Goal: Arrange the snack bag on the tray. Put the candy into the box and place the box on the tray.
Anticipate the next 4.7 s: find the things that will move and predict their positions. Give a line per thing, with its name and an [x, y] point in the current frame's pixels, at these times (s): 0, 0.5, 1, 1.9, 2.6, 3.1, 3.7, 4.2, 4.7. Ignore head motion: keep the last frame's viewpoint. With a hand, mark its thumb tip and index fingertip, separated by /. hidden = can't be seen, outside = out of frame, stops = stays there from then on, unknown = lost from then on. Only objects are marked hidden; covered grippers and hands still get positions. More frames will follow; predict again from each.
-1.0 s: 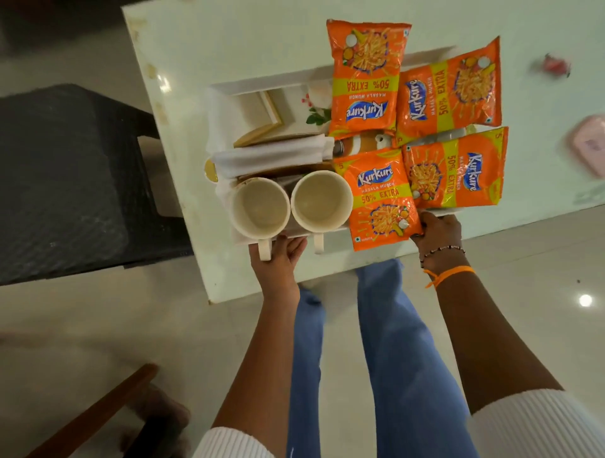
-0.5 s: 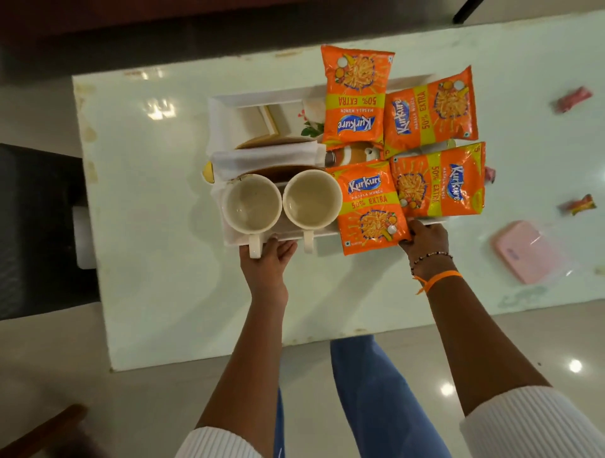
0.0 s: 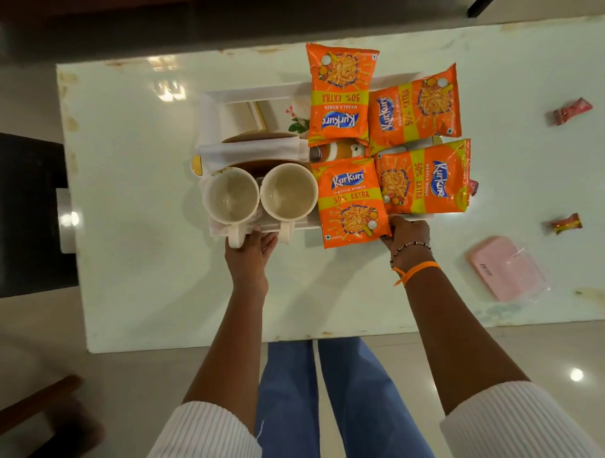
clear plastic box: [515, 272] [515, 272] [472, 252] [443, 284] [451, 221] [483, 224] [490, 211] [501, 191] [468, 196]
pink lid: [501, 268] [501, 268] [462, 241] [486, 271] [479, 268] stops
red wrapped candy: [474, 188] [474, 188] [474, 188] [474, 188] [525, 193] [514, 232] [527, 215] [552, 187] [506, 194]
yellow and brown wrapped candy: [566, 224] [566, 224] [566, 224] [566, 224] [566, 224] [578, 219] [497, 200] [517, 174] [477, 180]
red wrapped candy: [572, 110] [572, 110] [572, 110] [572, 110] [572, 110] [572, 110] [572, 110] [581, 106] [574, 178]
left hand: [259, 227]/[251, 217] [338, 287]/[344, 283] [451, 271]/[425, 252] [479, 299]/[460, 236] [466, 252]/[460, 184] [493, 258]/[501, 192] [520, 242]/[514, 175] [523, 217]/[525, 151] [488, 220]/[486, 153]
right hand: [386, 219]/[388, 217] [469, 249]/[496, 225] [495, 255]/[524, 238] [511, 264]/[502, 277] [528, 198]/[527, 196] [560, 236]/[561, 209] [548, 199]/[557, 189] [559, 149]/[559, 106] [572, 174]/[573, 164]

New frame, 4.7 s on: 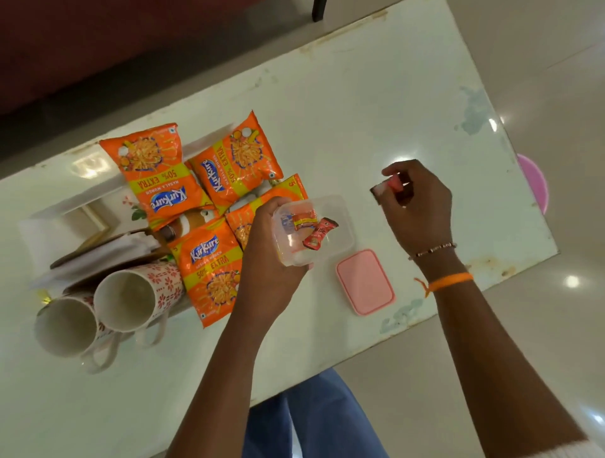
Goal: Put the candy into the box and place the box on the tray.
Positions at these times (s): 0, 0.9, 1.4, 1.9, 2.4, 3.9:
clear plastic box: [313, 230] [269, 317] [260, 349] [254, 366] [265, 354] [75, 229]
pink lid: [365, 282] [363, 300] [278, 356] [266, 347] [269, 348] [63, 220]
red wrapped candy: [320, 233] [270, 368] hidden hidden hidden hidden
yellow and brown wrapped candy: [302, 221] [253, 317] hidden hidden hidden hidden
red wrapped candy: [394, 183] [263, 327] hidden hidden hidden hidden
left hand: [322, 259]/[291, 199] [275, 347]/[251, 279] [259, 373]/[239, 304] [236, 347]/[239, 304] [239, 371]/[234, 305] [29, 247]/[49, 237]
right hand: [387, 183]/[385, 172] [342, 295]/[381, 259] [285, 401]/[311, 329] [272, 385]/[290, 341] [297, 308]/[284, 337] [104, 216]/[119, 212]

